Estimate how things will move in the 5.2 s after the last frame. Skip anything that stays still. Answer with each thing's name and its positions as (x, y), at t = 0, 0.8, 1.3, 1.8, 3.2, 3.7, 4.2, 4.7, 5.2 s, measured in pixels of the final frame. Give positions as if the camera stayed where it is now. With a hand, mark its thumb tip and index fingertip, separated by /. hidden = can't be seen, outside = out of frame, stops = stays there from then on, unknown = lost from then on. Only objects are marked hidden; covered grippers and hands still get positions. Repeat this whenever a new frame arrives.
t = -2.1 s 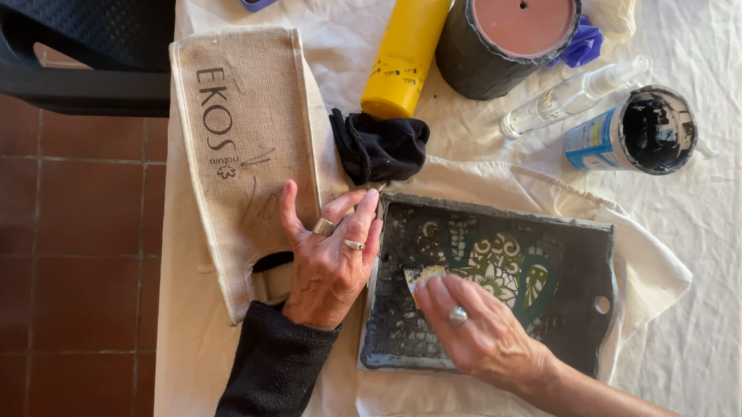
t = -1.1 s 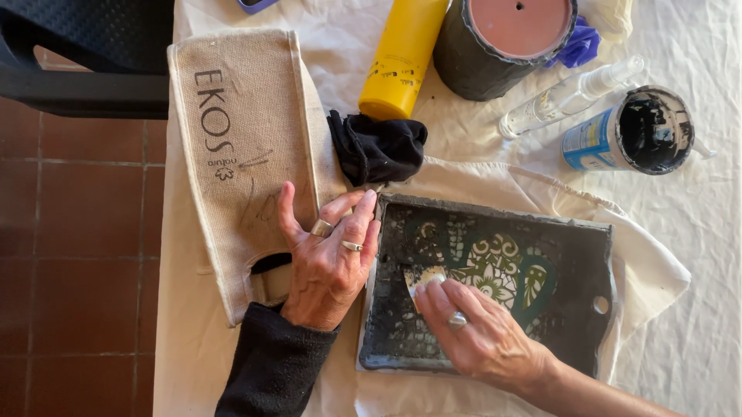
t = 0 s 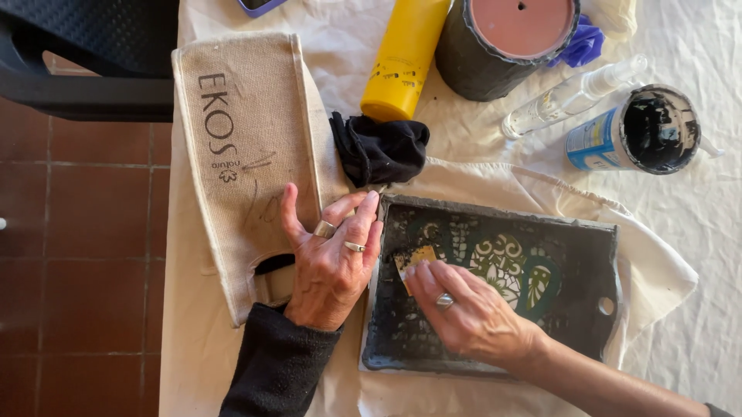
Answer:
right hand: (428, 290)/(413, 269) (424, 289)/(408, 266) (425, 302)/(413, 281) (428, 298)/(410, 276) (424, 287)/(410, 261) (423, 286)/(407, 266) (417, 295)/(400, 269) (411, 286)/(398, 264) (412, 296)/(398, 273)

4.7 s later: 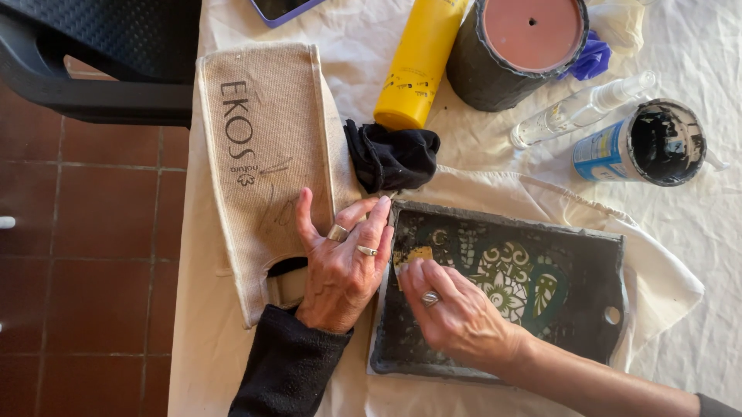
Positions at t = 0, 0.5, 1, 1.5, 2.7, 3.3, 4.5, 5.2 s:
small yellow scraper card: (414, 261) (413, 269) (416, 275) (416, 239) (485, 237) (568, 251) (525, 264) (534, 298)
right hand: (418, 289)/(406, 267) (419, 299)/(406, 275) (423, 298)/(409, 274) (419, 269)/(404, 244) (493, 256)/(487, 229) (571, 277)/(568, 246) (525, 296)/(519, 262) (530, 335)/(533, 302)

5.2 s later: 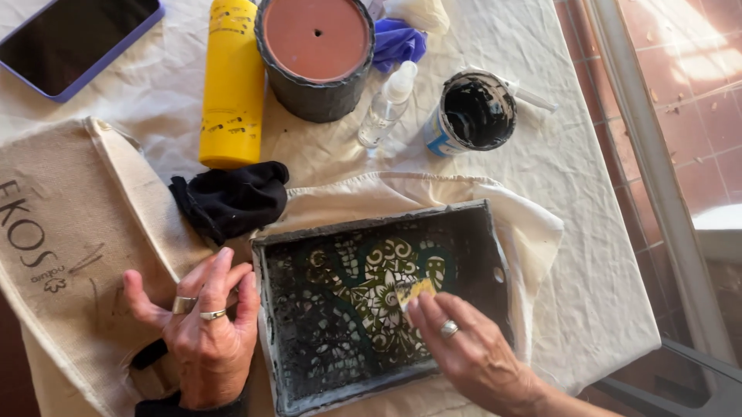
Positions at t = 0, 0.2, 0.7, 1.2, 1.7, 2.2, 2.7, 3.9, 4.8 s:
small yellow scraper card: (416, 295) (427, 332) (441, 333) (433, 321) (426, 303) (401, 328) (412, 327) (421, 344) (383, 354)
right hand: (423, 332)/(414, 301) (435, 349)/(427, 333) (456, 337)/(446, 310) (434, 324)/(429, 316) (435, 300)/(427, 292) (400, 319)/(392, 318) (408, 319)/(401, 314) (418, 332)/(413, 333) (380, 340)/(375, 342)

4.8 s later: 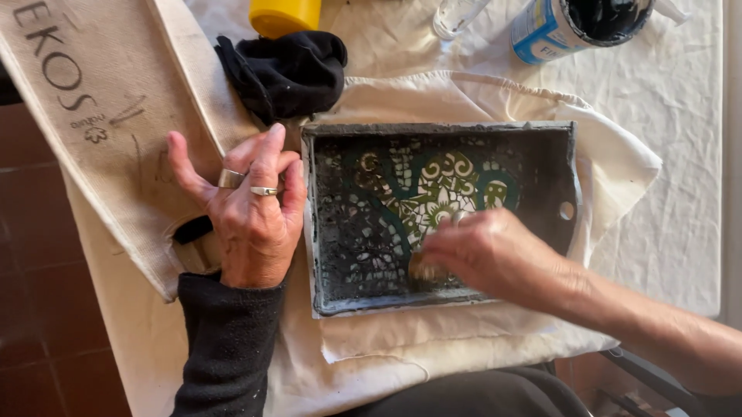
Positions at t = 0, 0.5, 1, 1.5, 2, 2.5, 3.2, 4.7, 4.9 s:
dark mosaic tray: (441, 217) (441, 217) (441, 217) (441, 217) (441, 217) (455, 201) (464, 213) (417, 202) (435, 200)
small yellow scraper card: (428, 266) (439, 251) (450, 265) (450, 247) (527, 189) (646, 203) (642, 198) (377, 354) (372, 355)
left hand: (287, 149)/(275, 120) (287, 150)/(275, 120) (286, 146)/(275, 119) (284, 147)/(277, 119) (273, 153)/(263, 126) (315, 251)/(286, 205) (379, 275)/(343, 191) (641, 76)/(637, 79) (664, 117)/(651, 105)
right hand: (427, 251)/(420, 253) (439, 242)/(438, 241) (446, 250)/(439, 253) (452, 236)/(444, 234) (550, 187)/(537, 177) (678, 206)/(641, 162) (669, 207)/(624, 176) (400, 347)/(383, 347) (391, 348)/(373, 350)

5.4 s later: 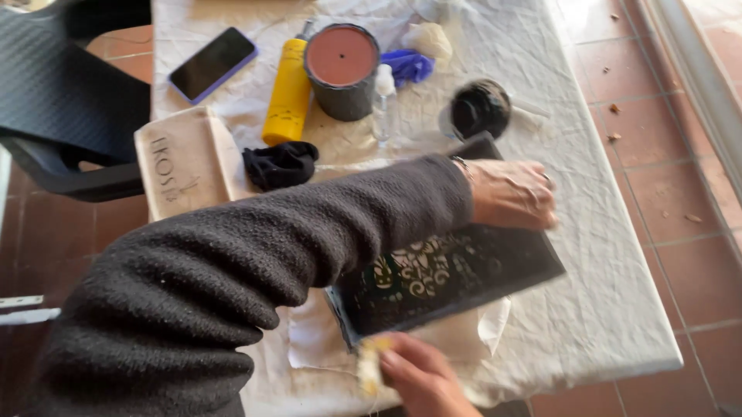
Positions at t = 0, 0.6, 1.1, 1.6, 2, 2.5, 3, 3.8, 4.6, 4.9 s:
dark mosaic tray: (435, 249) (438, 260) (427, 277) stops
small yellow scraper card: (373, 365) (557, 190) (537, 165) (504, 208) (391, 260) (380, 244) (384, 251) (389, 265) (363, 281) (360, 278)
left hand: (530, 222)/(520, 218) (548, 240)/(539, 244) (534, 263)/(522, 273) (272, 219)/(278, 202) (293, 213)/(299, 200) (336, 231)/(322, 231) (330, 227)/(320, 233) (286, 224)/(289, 217) (326, 247)/(314, 221) (331, 251)/(312, 218)
right hand: (391, 360)/(377, 354) (559, 209)/(547, 216) (548, 167)/(540, 169) (518, 213)/(517, 208) (385, 259)/(395, 257) (372, 249)/(377, 251) (375, 253)/(379, 254) (387, 260)/(391, 260) (372, 298)/(362, 286) (370, 297)/(355, 282)

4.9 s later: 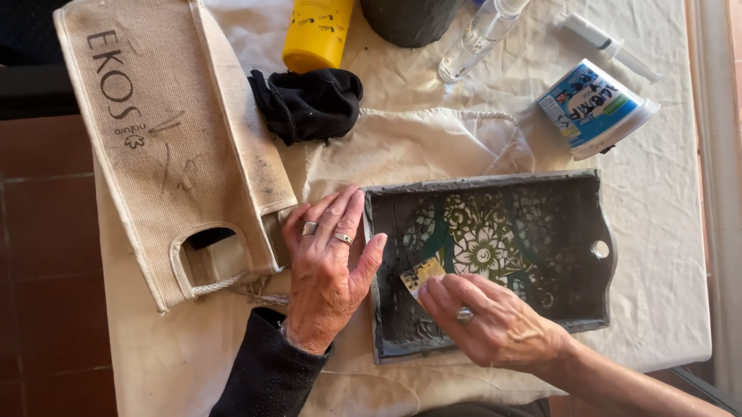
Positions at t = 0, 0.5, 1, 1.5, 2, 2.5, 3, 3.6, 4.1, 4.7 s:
small yellow scraper card: (424, 279) (420, 280) (417, 280) (415, 286) (407, 288) (407, 289) (401, 285) (400, 286) (401, 289) (403, 307)
right hand: (436, 305)/(422, 288) (437, 302)/(421, 290) (437, 300)/(417, 291) (425, 304)/(415, 297) (417, 310)/(404, 294) (416, 311)/(403, 297) (412, 310)/(401, 298) (407, 313)/(396, 297) (408, 317)/(398, 301) (412, 340)/(398, 318)

